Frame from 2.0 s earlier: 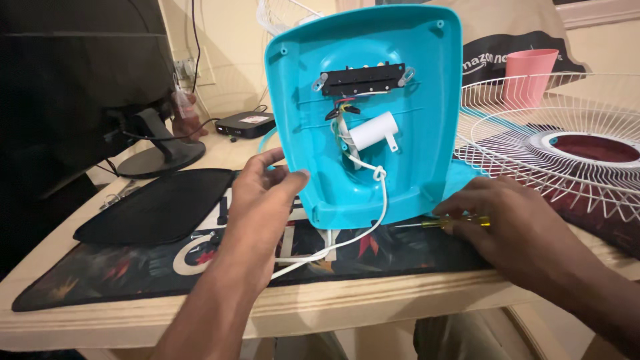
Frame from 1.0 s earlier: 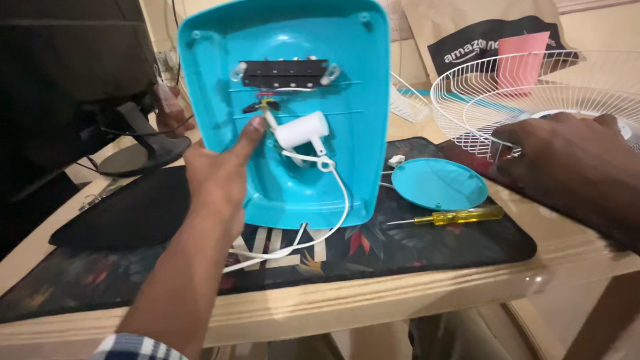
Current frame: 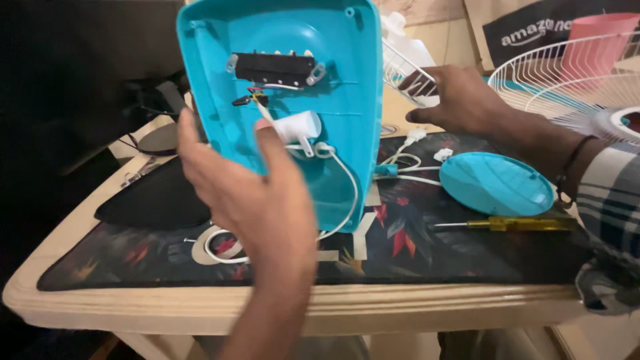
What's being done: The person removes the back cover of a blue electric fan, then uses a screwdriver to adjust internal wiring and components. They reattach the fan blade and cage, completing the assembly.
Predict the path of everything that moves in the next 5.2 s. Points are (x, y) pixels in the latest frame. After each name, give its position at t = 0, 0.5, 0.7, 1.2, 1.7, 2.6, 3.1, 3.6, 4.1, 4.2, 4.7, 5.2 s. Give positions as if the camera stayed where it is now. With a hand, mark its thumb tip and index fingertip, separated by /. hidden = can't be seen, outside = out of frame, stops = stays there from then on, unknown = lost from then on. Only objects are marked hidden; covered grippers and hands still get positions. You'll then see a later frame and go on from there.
blue table fan with white cage: (300, 112) (308, 106) (301, 105) (274, 117) (271, 129) (281, 132) (286, 128) (287, 126) (274, 126) (273, 125) (265, 122) (272, 128)
round blue plastic cover: (496, 184) (496, 184) (496, 184) (412, 209) (401, 214) (385, 221) (385, 221) (385, 221) (317, 252) (309, 251) (284, 260) (299, 260)
white blade locking cap: hidden hidden (393, 19) (361, 26) (370, 48) (380, 38) (380, 40) (369, 38) (347, 42) (346, 42) (333, 36) (348, 50)
left hand: (270, 134)/(190, 120) (350, 153)/(275, 78) (284, 137)/(235, 54) (187, 149)/(167, 125) (159, 167)/(94, 132) (175, 186)/(71, 156) (309, 109)/(229, 113) (274, 129)/(238, 107) (241, 142)/(217, 117) (237, 142)/(214, 117) (223, 130)/(204, 110) (217, 119)/(168, 81)
right hand: (412, 119)/(412, 86) (395, 101)/(396, 61) (380, 104)/(377, 72) (343, 126)/(318, 108) (283, 187)/(281, 156) (349, 189)/(349, 144) (443, 91)/(452, 75) (412, 143)/(423, 104) (396, 162)/(403, 117) (392, 159)/(398, 116) (395, 103)/(400, 81) (352, 69)/(338, 24)

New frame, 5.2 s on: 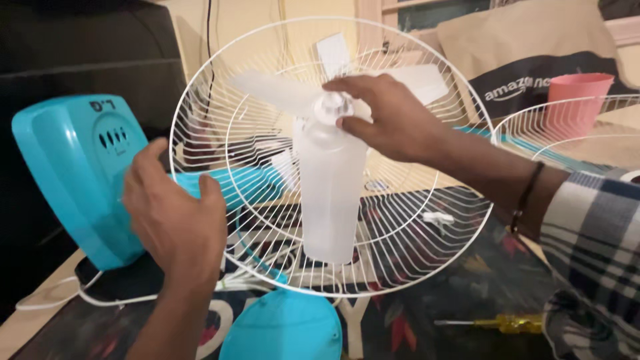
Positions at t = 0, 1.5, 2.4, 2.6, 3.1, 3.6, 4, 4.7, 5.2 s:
blue table fan with white cage: (260, 182) (247, 188) stops
white blade locking cap: (334, 106) (333, 122) (334, 121) (335, 120) (330, 119) (333, 118) (335, 120) (330, 121) (336, 122)
left hand: (204, 175)/(155, 140) (305, 111)/(306, 112) (308, 113)/(313, 115) (309, 112)/(313, 112) (306, 110)/(308, 112) (303, 114)/(306, 116) (308, 114)/(308, 113) (305, 116)/(295, 112) (304, 117)/(304, 113)
right hand: (339, 124)/(324, 85) (318, 118)/(332, 96) (323, 132)/(345, 97) (323, 127)/(358, 109) (318, 106)/(361, 109) (325, 125)/(372, 104) (335, 130)/(352, 100) (316, 113)/(365, 119) (346, 131)/(322, 123)

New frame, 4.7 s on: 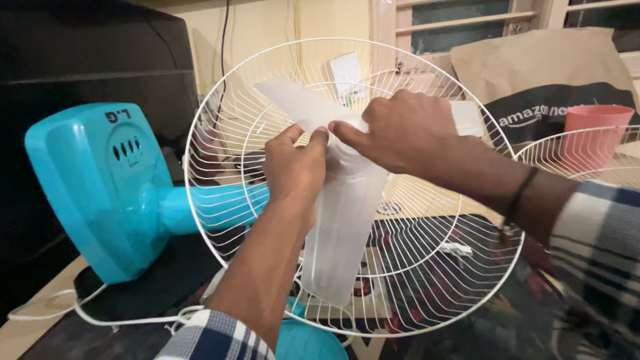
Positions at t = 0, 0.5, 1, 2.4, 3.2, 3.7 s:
left hand: (326, 130)/(316, 126) (325, 131)/(325, 127) (325, 132)/(321, 128) (321, 168)/(321, 154) stops
right hand: (337, 128)/(383, 137) (365, 147)/(343, 138) (342, 141)/(367, 123) (332, 128)/(366, 123) (338, 133)/(368, 118) (379, 123)/(341, 105)

